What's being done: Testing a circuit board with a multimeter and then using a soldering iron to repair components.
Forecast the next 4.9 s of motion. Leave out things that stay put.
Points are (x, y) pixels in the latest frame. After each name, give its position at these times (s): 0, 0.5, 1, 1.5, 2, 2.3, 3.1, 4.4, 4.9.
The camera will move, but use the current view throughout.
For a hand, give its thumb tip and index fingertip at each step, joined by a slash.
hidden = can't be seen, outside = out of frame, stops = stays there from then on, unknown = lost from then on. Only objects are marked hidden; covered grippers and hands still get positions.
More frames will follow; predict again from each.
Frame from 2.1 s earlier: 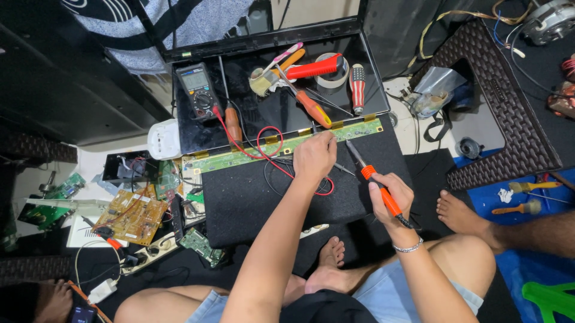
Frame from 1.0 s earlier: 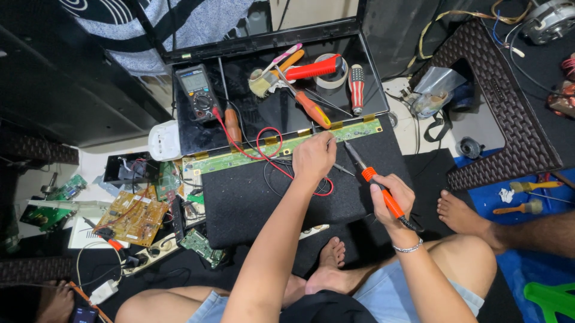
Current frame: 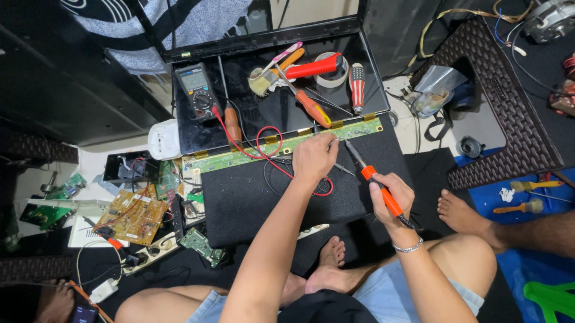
orange soldering iron: (378, 187) (378, 187) (379, 187) (379, 186) (379, 187) (382, 187) (431, 130) (395, 121) (400, 140)
dark metal tweezers: (329, 100) (329, 100) (329, 100) (329, 100) (329, 100) (329, 100) (329, 100) (369, 114) (371, 126)
left hand: (337, 142)/(335, 140) (337, 142)/(334, 140) (335, 141)/(332, 139) (336, 142)/(333, 140) (336, 142)/(333, 140) (335, 141)/(333, 139) (305, 151)/(303, 141) (425, 247)/(431, 221) (318, 286)/(340, 248)
right hand: (373, 182)/(372, 176) (373, 183)/(372, 177) (375, 183)/(374, 177) (373, 183)/(372, 176) (373, 183)/(372, 176) (377, 183)/(376, 176) (422, 123)/(427, 114) (382, 132)/(388, 113) (388, 141)/(391, 129)

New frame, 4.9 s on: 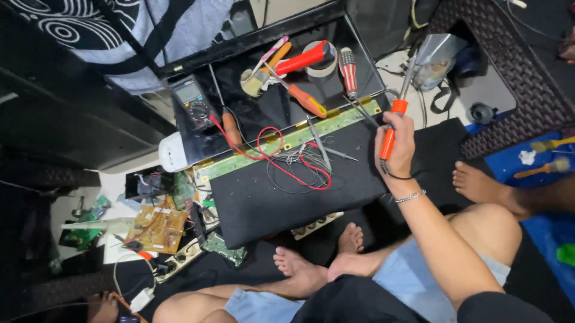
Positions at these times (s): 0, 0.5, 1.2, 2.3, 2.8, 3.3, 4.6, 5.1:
orange soldering iron: (394, 121) (392, 126) (402, 125) (395, 126) (397, 125) (396, 126) (409, 132) (407, 134)
dark metal tweezers: (363, 112) (354, 115) (331, 127) (328, 148) (332, 146) (331, 148) (323, 141) (323, 139)
left hand: (303, 288)/(316, 251) (346, 142)/(349, 120) (333, 134)/(334, 118) (338, 140)/(333, 138) (339, 142)/(334, 137) (338, 140)/(335, 140) (332, 136)/(330, 136) (332, 135)/(330, 133)
right hand: (384, 125)/(384, 112) (376, 130)/(381, 116) (389, 138)/(396, 113) (392, 129)/(389, 111) (392, 129)/(389, 112) (394, 130)/(390, 113) (417, 127)/(408, 118) (420, 126)/(407, 125)

